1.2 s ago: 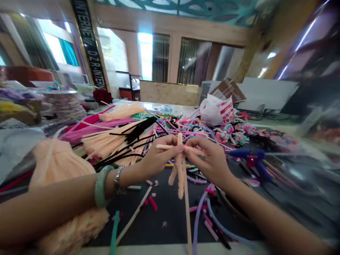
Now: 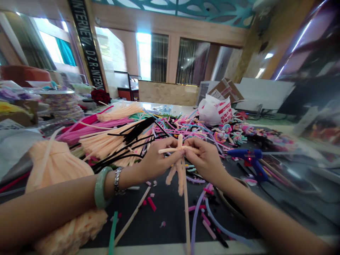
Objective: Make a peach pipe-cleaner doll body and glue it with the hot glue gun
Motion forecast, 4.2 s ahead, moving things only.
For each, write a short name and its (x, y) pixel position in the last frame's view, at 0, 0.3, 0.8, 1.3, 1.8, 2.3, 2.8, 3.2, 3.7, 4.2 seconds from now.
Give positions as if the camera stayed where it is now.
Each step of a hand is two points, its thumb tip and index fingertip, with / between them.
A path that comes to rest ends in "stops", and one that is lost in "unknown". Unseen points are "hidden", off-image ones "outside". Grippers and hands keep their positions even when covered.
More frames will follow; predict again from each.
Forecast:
peach pipe-cleaner doll body: (180, 159) (177, 158) (174, 154) (173, 152) (172, 150) (173, 151) (174, 156) (171, 154) stops
long peach pipe cleaner: (186, 202) (184, 201) (181, 198) (186, 198) (186, 194) (197, 184) (205, 167) (206, 161) (208, 157) (188, 145)
left hand: (184, 151)/(182, 153) (181, 148)/(178, 155) (177, 140)/(177, 149) (178, 142)/(178, 149) (177, 139)/(176, 146) (176, 140)/(176, 144) (181, 149)/(179, 155) (178, 144)/(175, 150) (174, 142)/(175, 146) (177, 144)/(177, 148)
right hand: (185, 151)/(185, 153) (184, 150)/(184, 149) (173, 158)/(177, 165) (174, 159)/(180, 170) (176, 154)/(181, 165) (186, 143)/(186, 148) (194, 136)/(195, 146) (188, 156)/(187, 160) (183, 163)/(183, 162) (191, 146)/(189, 150)

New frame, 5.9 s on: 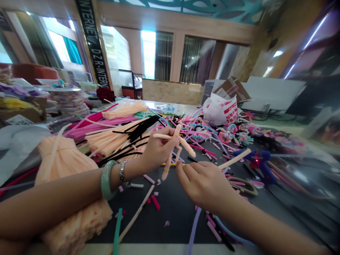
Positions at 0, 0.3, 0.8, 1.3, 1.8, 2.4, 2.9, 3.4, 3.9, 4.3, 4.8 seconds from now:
peach pipe-cleaner doll body: (174, 144) (173, 144) (178, 151) (183, 156) (187, 159) (189, 160) (181, 151) (174, 147) (176, 148) (177, 154) (178, 154)
long peach pipe cleaner: (223, 166) (237, 160) (208, 132) (219, 151) (214, 161) (212, 160) (224, 161) (214, 165) (225, 162) (220, 169) (219, 176)
left hand: (180, 136)/(179, 144) (179, 136)/(178, 144) (186, 144)/(181, 153) (190, 151)/(182, 159) (192, 158)/(185, 166) (192, 161)/(182, 167) (188, 148)/(183, 157) (180, 139)/(176, 148) (182, 140)/(178, 150) (188, 139)/(184, 153) (188, 149)/(184, 153)
right hand: (183, 172)/(178, 170) (197, 150)/(197, 155) (212, 133)/(208, 135) (209, 135)/(211, 147) (194, 142)/(212, 143) (199, 135)/(212, 141) (211, 146)/(225, 139) (198, 169)/(187, 168) (203, 144)/(208, 142) (200, 141)/(201, 136) (196, 140)/(194, 138)

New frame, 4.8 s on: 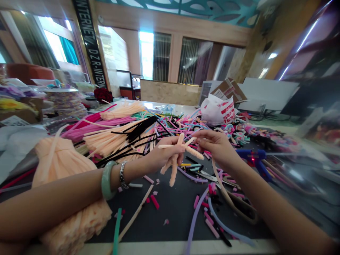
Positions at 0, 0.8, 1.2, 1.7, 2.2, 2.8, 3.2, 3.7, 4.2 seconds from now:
peach pipe-cleaner doll body: (176, 153) (182, 159) (181, 154) stops
long peach pipe cleaner: (217, 174) (217, 180) (217, 179) (217, 178) (215, 182) stops
left hand: (186, 149)/(182, 153) (195, 160)/(189, 162) (193, 157)/(187, 155) (192, 160)/(187, 156) (192, 162)/(186, 157) (191, 159)/(185, 158) (190, 154)/(189, 154) (188, 153)/(187, 157) (188, 155)/(184, 155)
right hand: (195, 140)/(192, 137) (191, 148)/(188, 148) (195, 145)/(198, 151) (193, 144)/(198, 153) (190, 146)/(192, 153) (189, 152)/(190, 156) (189, 152)/(188, 156) (188, 156)/(188, 160) (188, 153)/(188, 157)

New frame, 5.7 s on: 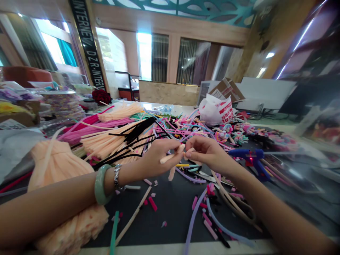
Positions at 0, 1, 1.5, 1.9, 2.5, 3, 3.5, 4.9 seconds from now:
peach pipe-cleaner doll body: (177, 154) (176, 161) (174, 160) (175, 158) (177, 155) (178, 156) (179, 159) (177, 150)
long peach pipe cleaner: (218, 183) (219, 185) (219, 186) (219, 186) (219, 190) (220, 190) (222, 191) (216, 191)
left hand: (182, 152)/(175, 159) (185, 156)/(181, 162) (185, 154)/(183, 158) (184, 147)/(183, 152) (184, 146)/(182, 151) (184, 146)/(183, 149) (184, 150)/(183, 153) (179, 150)/(179, 151)
right hand: (185, 154)/(187, 152) (187, 156)/(192, 155) (188, 154)/(188, 154) (185, 158)/(185, 148) (184, 150)/(185, 147) (184, 152)/(183, 145) (191, 151)/(184, 151) (182, 153)/(183, 147)

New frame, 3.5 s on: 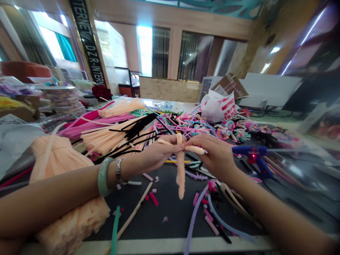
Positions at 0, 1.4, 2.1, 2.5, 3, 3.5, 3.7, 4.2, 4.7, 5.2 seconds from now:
peach pipe-cleaner doll body: (181, 155) (179, 146) (178, 149) (179, 147) (178, 149) stops
long peach pipe cleaner: (225, 188) (219, 188) (216, 186) (218, 186) (216, 186) (218, 191) (222, 201) (234, 199) stops
left hand: (186, 146)/(185, 149) (181, 146)/(181, 147) (181, 145)/(180, 150) (184, 145)/(183, 147) (179, 141)/(181, 145) stops
right hand: (193, 147)/(186, 147) (184, 149)/(185, 143) (185, 148)/(184, 143) (187, 145)/(187, 143) (187, 150)/(185, 140) (186, 151)/(183, 142) (185, 150)/(184, 143) (186, 148)/(183, 142) (186, 148)/(183, 145) (185, 147)/(184, 148)

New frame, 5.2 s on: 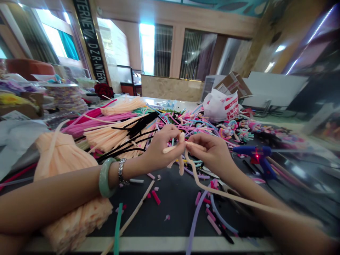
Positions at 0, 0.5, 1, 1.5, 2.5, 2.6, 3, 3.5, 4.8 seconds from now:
long peach pipe cleaner: (239, 200) (239, 206) (240, 193) (233, 178) (228, 141) (227, 131) (222, 130) (216, 127) (217, 128)
left hand: (184, 141)/(183, 147) (184, 142)/(184, 145) (184, 148)/(195, 133) (187, 146)/(190, 142) (187, 142)/(184, 145) (187, 141)/(184, 144) (186, 140)/(184, 142) (185, 141)/(182, 146) (187, 142)/(186, 143)

